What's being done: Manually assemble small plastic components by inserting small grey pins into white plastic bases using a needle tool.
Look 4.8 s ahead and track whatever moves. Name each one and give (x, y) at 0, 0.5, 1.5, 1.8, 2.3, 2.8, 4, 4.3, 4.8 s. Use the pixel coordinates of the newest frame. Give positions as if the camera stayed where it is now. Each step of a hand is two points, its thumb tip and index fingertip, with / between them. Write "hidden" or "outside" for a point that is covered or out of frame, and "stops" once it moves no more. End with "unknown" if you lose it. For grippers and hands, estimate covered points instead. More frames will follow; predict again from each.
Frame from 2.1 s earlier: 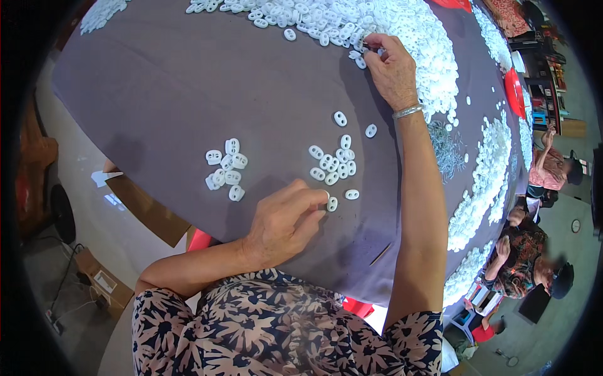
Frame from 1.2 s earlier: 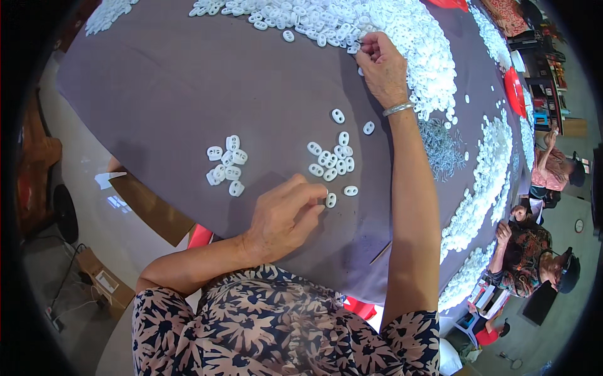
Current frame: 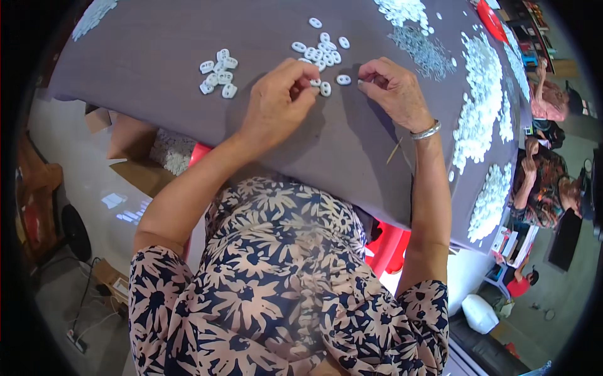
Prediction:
small white two-hole insert: hidden (381, 98) (374, 89) (362, 91) (353, 96) (350, 99) (353, 109) (350, 109) (348, 94)
left hand: (315, 90)/(316, 80) (337, 99)/(341, 90) (345, 105)/(346, 84) (349, 105)/(347, 68) (345, 99)/(350, 73) (346, 93)/(353, 76) (346, 109)/(352, 84) (345, 109)/(352, 86) (346, 96)/(346, 75)
right hand: (366, 83)/(364, 75) (396, 87)/(391, 80) (378, 92)/(374, 85) (370, 91)/(365, 86) (361, 96)/(355, 95) (351, 100)/(355, 94) (413, 88)/(413, 85) (405, 86)/(410, 84) (363, 80)/(357, 79)

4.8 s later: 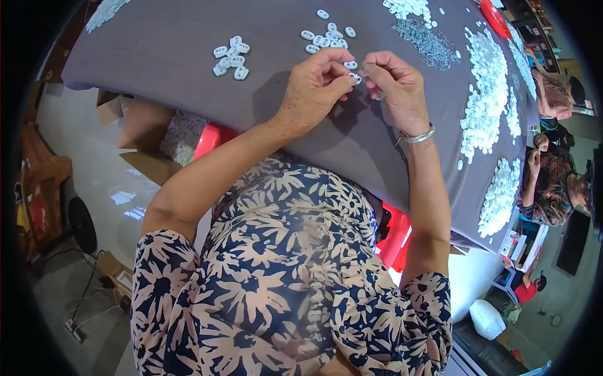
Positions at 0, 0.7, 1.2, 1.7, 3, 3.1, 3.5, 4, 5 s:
white oval plastic base: hidden hidden hidden hidden (369, 86) (373, 77) (368, 72) (365, 74) (361, 77)
right hand: (370, 66)/(364, 65) (364, 71)/(359, 72) (358, 74)/(355, 76) (371, 65)/(365, 68) (371, 87)/(373, 83) (373, 79)/(371, 77) (372, 70)/(366, 64) unknown

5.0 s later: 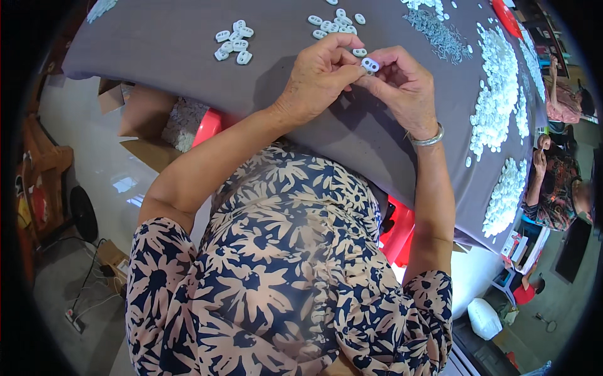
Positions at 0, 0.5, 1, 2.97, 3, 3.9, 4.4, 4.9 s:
white oval plastic base: (370, 65) (372, 69) (367, 82) (270, 42) stops
small white two-hole insert: hidden hidden hidden (363, 62) (362, 63) (355, 73) (351, 78) (360, 66)
left hand: (362, 68)/(364, 50) (367, 67)/(372, 51) (361, 75)/(370, 56) (357, 71)/(360, 42) (355, 71)/(360, 42) (351, 64)/(359, 60) (344, 75)/(355, 53) (355, 71)/(361, 50)
right hand: (364, 79)/(367, 61) (363, 77)/(369, 60) (354, 85)/(368, 76) (370, 60)/(365, 55) (369, 61)/(364, 56) (364, 72)/(364, 67) (359, 75)/(359, 74) (369, 66)/(365, 66)

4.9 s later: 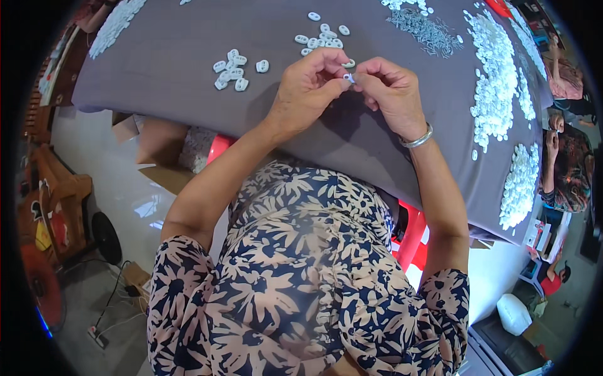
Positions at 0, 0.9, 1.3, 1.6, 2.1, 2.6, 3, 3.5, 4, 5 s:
small white two-hole insert: (350, 78) (353, 89) (354, 92) (355, 87) (356, 83) (355, 84) (355, 85) (350, 84) (340, 71) (324, 50)
small grey metal pin: hidden hidden hidden hidden (359, 73) (354, 76) (352, 78) (346, 77) (339, 64) (317, 44)
left hand: (346, 84)/(349, 63) (345, 88)/(348, 70) (346, 92)/(350, 75) (349, 87)/(351, 71) (351, 85)/(353, 68) (350, 84)/(351, 64) (350, 85)/(350, 66) (347, 83)/(344, 63) (336, 72)/(334, 55) (324, 58)/(323, 43)
right hand: (358, 76)/(355, 77) (431, 49)/(431, 45) (421, 48)/(423, 45) (413, 51)/(415, 49) (366, 68)/(360, 68) (359, 70)/(353, 71) (355, 73)/(351, 75) (350, 71)/(348, 72) (395, 62)/(393, 59) (352, 63)/(349, 55)

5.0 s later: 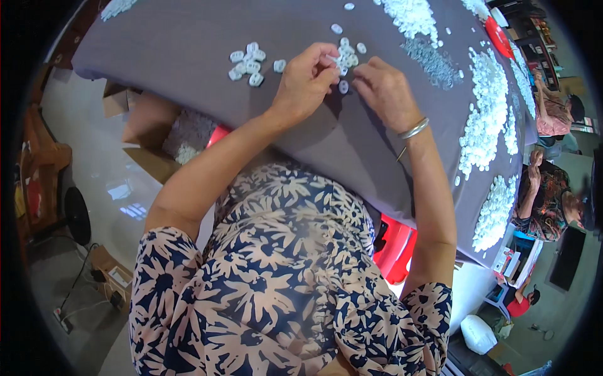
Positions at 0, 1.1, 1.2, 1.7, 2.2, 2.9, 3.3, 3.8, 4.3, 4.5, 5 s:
small white two-hole insert: (337, 64) hidden hidden hidden (359, 103) (359, 104) (360, 108) hidden hidden hidden hidden
white oval plastic base: hidden hidden hidden hidden (367, 91) (363, 95) (361, 102) (358, 91) (361, 104) (359, 102) hidden
left hand: (336, 72)/(338, 58) (335, 73)/(334, 63) (339, 78)/(340, 69) (349, 101)/(353, 90) (354, 105)/(358, 87) (355, 104)/(355, 85) (355, 105)/(354, 85) (354, 95)/(354, 78) (356, 102)/(355, 88) (356, 101)/(355, 87) (356, 106)/(365, 91)
right hand: (359, 81)/(359, 73) (371, 89)/(373, 83) (370, 91)/(373, 86) (382, 91)/(382, 85) (372, 90)/(366, 85) (368, 95)/(363, 90) (364, 101)/(360, 96) (357, 104)/(360, 93) (354, 111)/(360, 97) (347, 110)/(359, 97) (350, 113)/(363, 112)

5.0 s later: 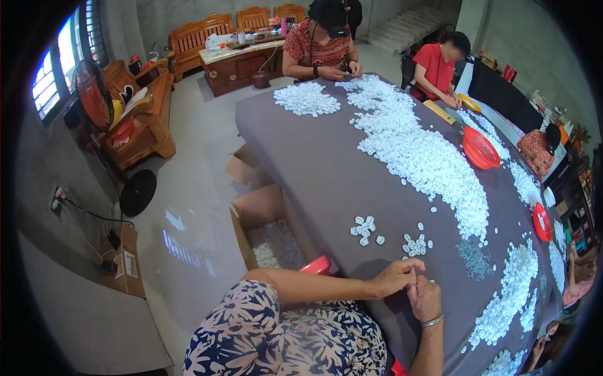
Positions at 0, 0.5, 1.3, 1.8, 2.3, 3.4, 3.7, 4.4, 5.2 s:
left hand: (414, 280)/(423, 272) (416, 280)/(426, 270) (387, 218)/(387, 215) (405, 251)/(408, 248) (404, 258)/(410, 252) (405, 256)/(410, 252) (411, 267)/(414, 265) (408, 263)/(409, 261) (401, 249)/(403, 246)
right hand: (408, 284)/(416, 286) (408, 284)/(417, 289) (435, 270)/(436, 266) (439, 278)/(440, 275) (438, 275)/(440, 273) (419, 274)/(424, 271) (410, 275)/(418, 271) (404, 273)/(411, 268) (425, 277)/(428, 274)

